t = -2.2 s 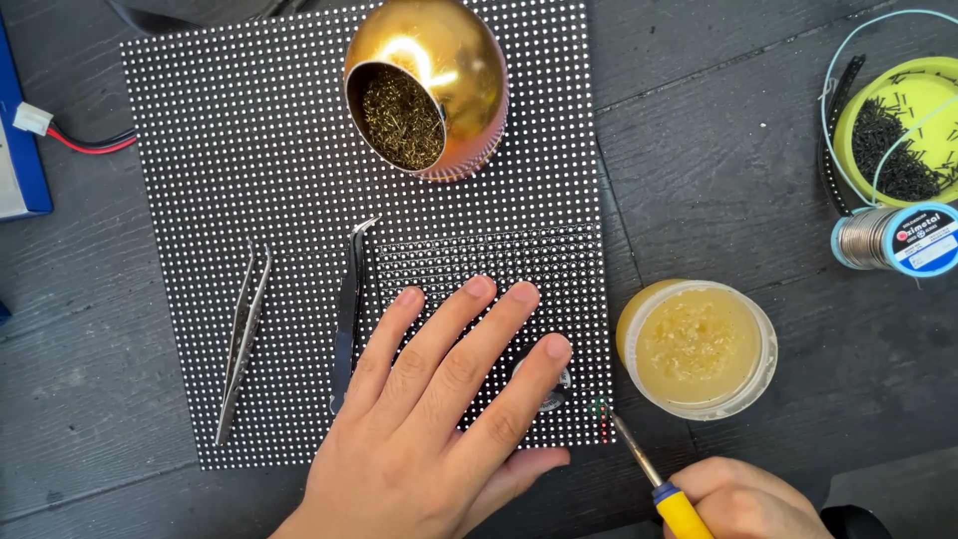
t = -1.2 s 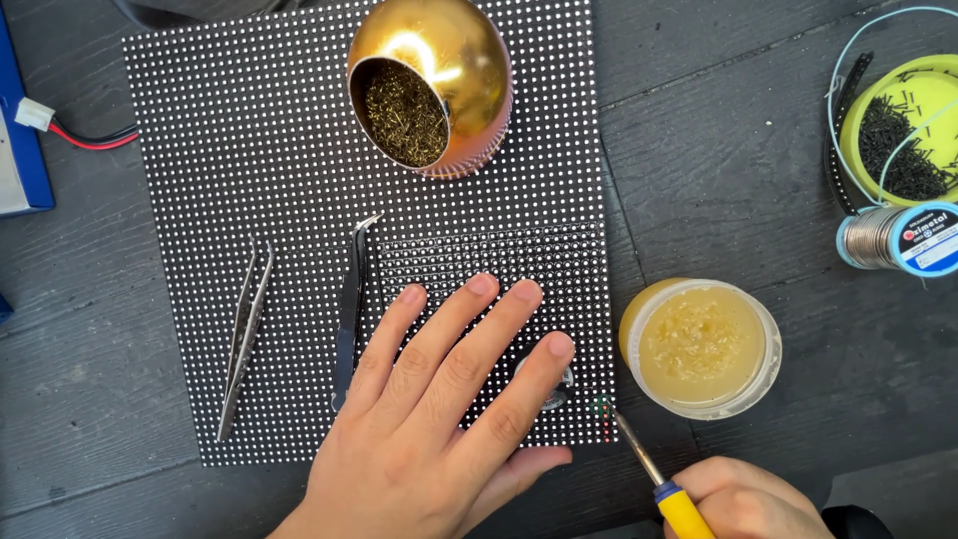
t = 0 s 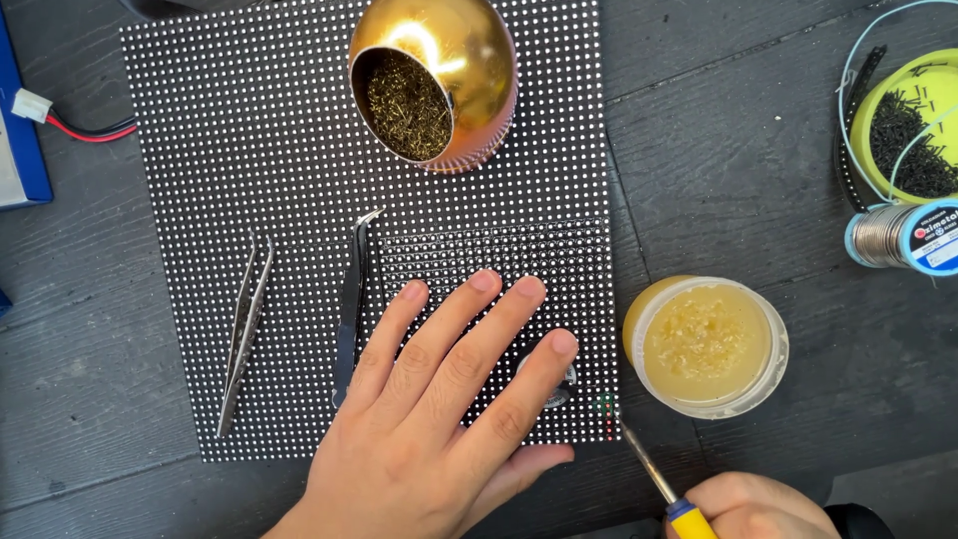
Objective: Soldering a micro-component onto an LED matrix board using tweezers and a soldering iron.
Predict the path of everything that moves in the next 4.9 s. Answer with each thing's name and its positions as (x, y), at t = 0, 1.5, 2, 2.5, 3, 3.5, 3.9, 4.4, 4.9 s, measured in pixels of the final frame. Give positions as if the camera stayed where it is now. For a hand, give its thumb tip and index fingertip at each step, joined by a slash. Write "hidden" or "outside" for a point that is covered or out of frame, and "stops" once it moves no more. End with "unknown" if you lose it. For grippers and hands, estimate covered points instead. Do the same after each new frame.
yellow and blue soldering iron: hidden (686, 524) (685, 527) (690, 538) outside hidden hidden hidden hidden
gold tip cleaner pot with brass wool: (434, 82) (434, 82) (434, 82) (434, 82) (434, 82) (471, 55) (874, 454) outside (780, 86)
left hand: (588, 439)/(569, 341) (588, 435)/(571, 339) (584, 436)/(566, 341) (581, 449)/(564, 357) outside unknown

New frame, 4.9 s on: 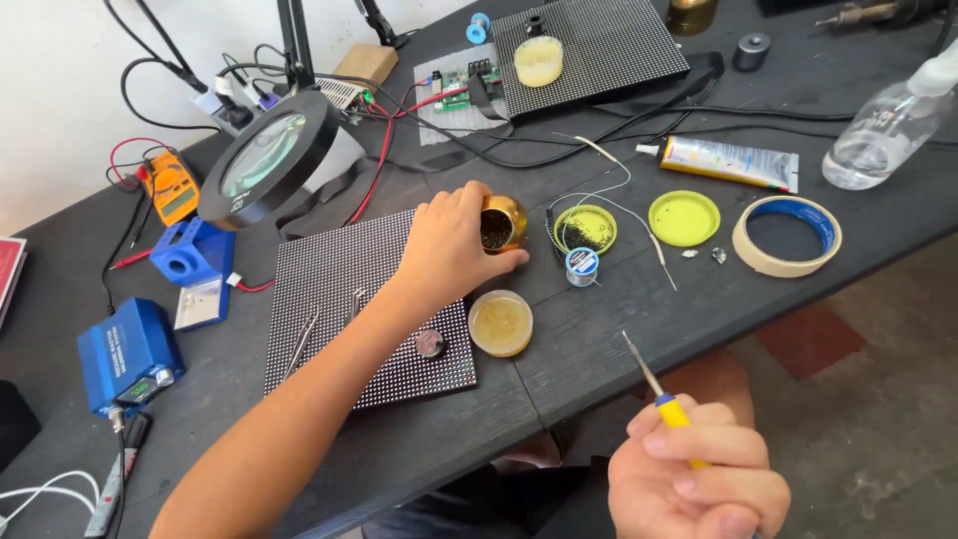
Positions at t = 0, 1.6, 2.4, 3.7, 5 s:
yellow and blue soldering iron: (678, 424) (520, 332) (489, 339) (447, 325) (467, 343)
blue spool of solder wire: (581, 266) (398, 373) (425, 385) (432, 395) (383, 364)
left hand: (525, 257)/(489, 209) (396, 330)/(400, 333) (407, 336)/(401, 337) (395, 389)/(399, 344) (351, 318)/(355, 320)
right hand: (746, 522)/(687, 488) (551, 366)/(526, 372) (504, 339)/(508, 367) (417, 374)/(432, 372) (461, 381)/(479, 366)

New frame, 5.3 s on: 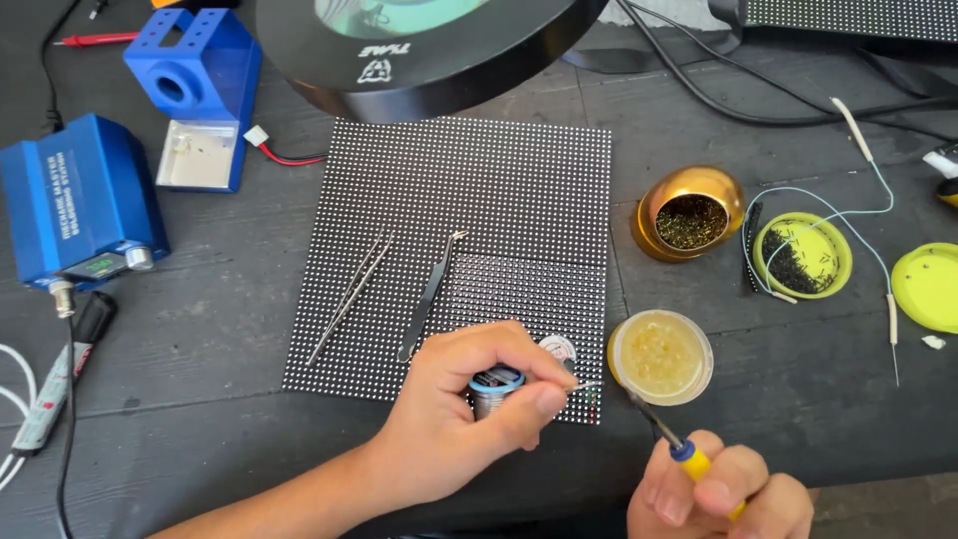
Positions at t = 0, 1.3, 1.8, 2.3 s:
left hand: (557, 385)/(564, 384) (570, 403)/(571, 393) stops

